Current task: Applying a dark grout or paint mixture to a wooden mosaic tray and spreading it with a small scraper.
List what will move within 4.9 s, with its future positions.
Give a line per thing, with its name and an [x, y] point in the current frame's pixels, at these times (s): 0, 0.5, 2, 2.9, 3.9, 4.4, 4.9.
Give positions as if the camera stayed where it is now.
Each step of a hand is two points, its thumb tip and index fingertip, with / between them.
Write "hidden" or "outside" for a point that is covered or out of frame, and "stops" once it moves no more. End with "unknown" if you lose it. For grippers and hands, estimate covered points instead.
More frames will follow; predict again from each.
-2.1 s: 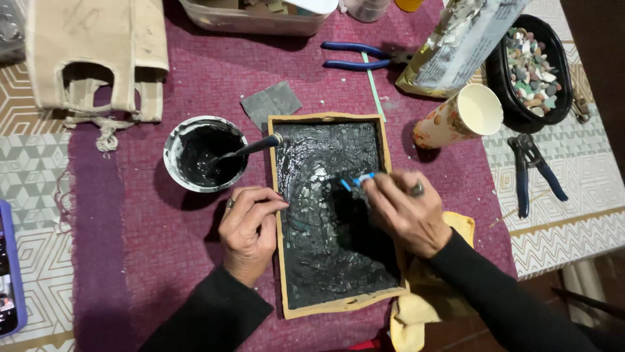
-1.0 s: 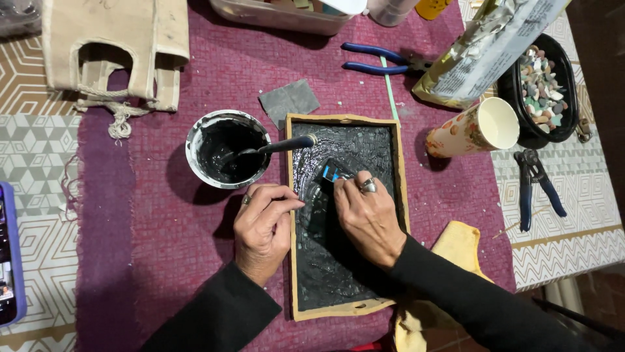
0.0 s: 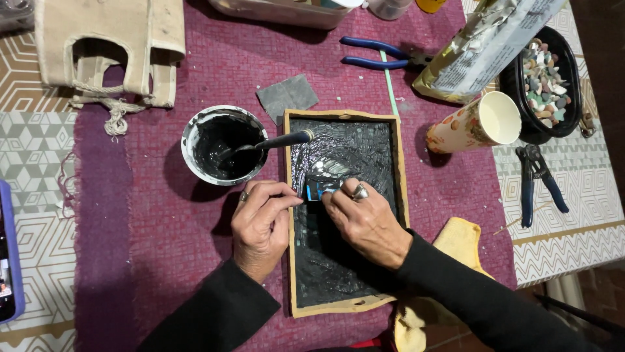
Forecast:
small blue plastic scraper card: [321, 189] [316, 209] [320, 205] [320, 189] [320, 223] [330, 221] [320, 217]
right hand: [328, 203]/[323, 198] [323, 221]/[321, 219] [329, 220]/[324, 216] [335, 206]/[325, 198] [337, 227]/[331, 231] [350, 232]/[339, 226] [337, 224]/[332, 225]

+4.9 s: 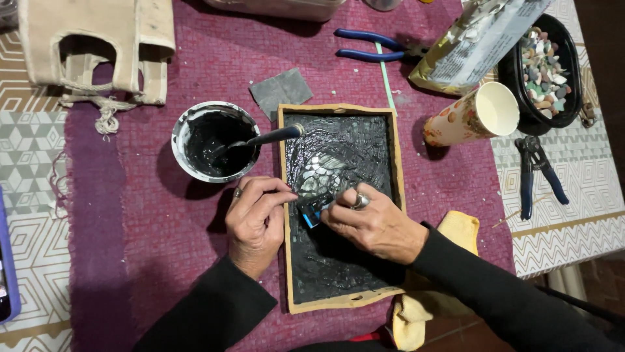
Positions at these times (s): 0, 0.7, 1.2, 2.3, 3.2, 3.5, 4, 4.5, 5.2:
small blue plastic scraper card: [314, 212] [335, 233] [336, 210] [338, 238] [355, 226] [361, 237] [347, 203] [181, 200] [121, 144]
metal spoon with dark blue handle: [254, 142] [254, 142] [254, 142] [254, 142] [254, 142] [254, 142] [254, 142] [254, 142] [260, 174]
left hand: [277, 192]/[297, 197] [277, 192]/[296, 197] [278, 191]/[297, 198] [277, 191]/[297, 197] [277, 193]/[296, 198] [279, 204]/[294, 198] [322, 231]/[324, 221] [152, 234]/[155, 228] [94, 151]/[91, 142]
right hand: [332, 219]/[327, 220] [359, 233]/[342, 234] [357, 223]/[344, 215] [356, 251]/[343, 246] [374, 241]/[363, 231] [383, 250]/[372, 238] [375, 234]/[352, 227] [318, 186]/[333, 151] [278, 188]/[283, 171]

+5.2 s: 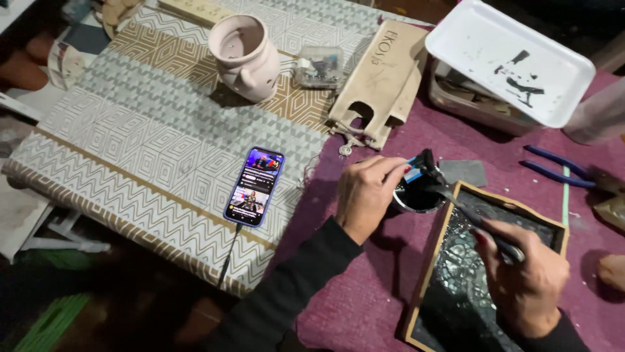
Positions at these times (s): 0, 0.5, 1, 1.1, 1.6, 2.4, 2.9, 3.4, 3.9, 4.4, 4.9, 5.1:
small blue plastic scraper card: [417, 168] [415, 159] [418, 160] [415, 163] [425, 178] [423, 188] [426, 187] [421, 185] [421, 183] [421, 186] [418, 192] [419, 194]
metal spoon with dark blue handle: [473, 219] [488, 226] [499, 224] [504, 224] [533, 227] [524, 221] [505, 230] [502, 235] [498, 233] [502, 232] [517, 231] [521, 229]
left hand: [402, 167]/[404, 162] [398, 164]/[401, 155] [402, 162]/[404, 154] [399, 164]/[404, 154] [410, 177]/[417, 168] [417, 182]/[426, 179] [415, 180]/[425, 177] [410, 176]/[418, 172] [410, 175]/[419, 171] [405, 180]/[412, 178] [396, 194]/[399, 198] [400, 209]/[401, 205]
right hand: [480, 235]/[494, 223] [508, 242]/[519, 231] [542, 245]/[547, 238] [555, 249]/[562, 238] [597, 269]/[596, 257] [559, 246]/[553, 239] [528, 250]/[527, 243] [528, 260]/[525, 251] [529, 262]/[528, 255] [518, 254]/[520, 248] [568, 261]/[560, 255] [556, 255]/[551, 248]

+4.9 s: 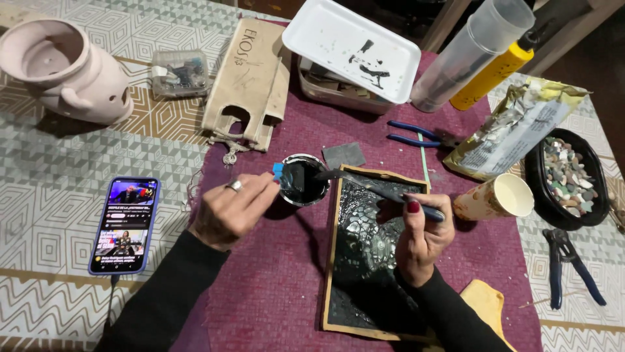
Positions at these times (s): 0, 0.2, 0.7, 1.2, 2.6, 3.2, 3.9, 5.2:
metal spoon with dark blue handle: [376, 189] [378, 187] [361, 180] [361, 177] [337, 215] [369, 195] [351, 207] [352, 196]
left hand: [268, 183]/[274, 186] [272, 198]/[276, 193] [281, 201]/[283, 192] [283, 201]/[286, 190] [278, 199]/[283, 186] [273, 186]/[269, 189] [280, 186]/[272, 189] [276, 203]/[281, 188]
right hand: [413, 204]/[408, 200] [404, 201]/[401, 196] [373, 192]/[375, 189] [383, 184]/[380, 183] [350, 238]/[354, 227] [399, 209]/[406, 201] [375, 224]/[383, 215] [367, 205]/[369, 201]

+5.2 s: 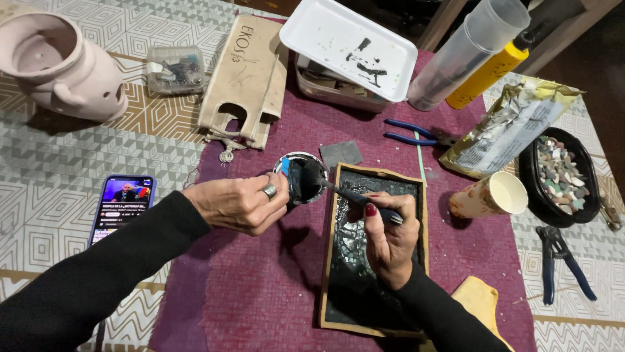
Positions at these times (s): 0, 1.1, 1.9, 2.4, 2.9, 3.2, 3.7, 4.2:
metal spoon with dark blue handle: [352, 197] [366, 193] [357, 202] [357, 198] [333, 212] [331, 216] [353, 198] [341, 200]
left hand: [275, 202]/[280, 187] [271, 195]/[278, 180] [269, 191]/[275, 179] [270, 193]/[275, 180] [283, 191]/[283, 185] [280, 184]/[273, 185] [272, 194]/[278, 180] [275, 196]/[281, 182]
right hand: [367, 206]/[370, 202] [394, 204]/[392, 201] [361, 222]/[370, 215] [377, 220]/[383, 215] [343, 237]/[350, 228] [338, 239]/[342, 231] [365, 215]/[372, 207] [349, 216]/[355, 208]

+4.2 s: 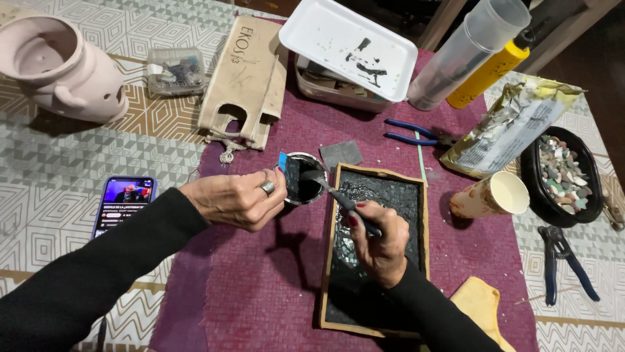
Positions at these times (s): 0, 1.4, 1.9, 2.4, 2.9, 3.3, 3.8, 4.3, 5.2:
small blue plastic scraper card: [290, 170] [373, 142] [506, 209] [500, 225] [474, 265] [421, 258] [406, 221] [411, 205] [406, 206]
metal spoon with dark blue handle: [340, 198] [327, 194] stops
left hand: [273, 195]/[279, 181] [350, 168]/[348, 158] [483, 227]/[479, 222] [457, 252]/[457, 235] [353, 228]/[356, 214] [334, 216]/[338, 207] [335, 223]/[338, 210] [335, 224]/[339, 211] [332, 227]/[337, 213]
right hand: [348, 214]/[354, 206] [393, 242]/[392, 221] [491, 239]/[483, 232] [497, 246]/[501, 247] [477, 283]/[484, 272] [437, 272]/[439, 258] [421, 238]/[417, 226] [417, 218]/[415, 209] [413, 224]/[412, 207]

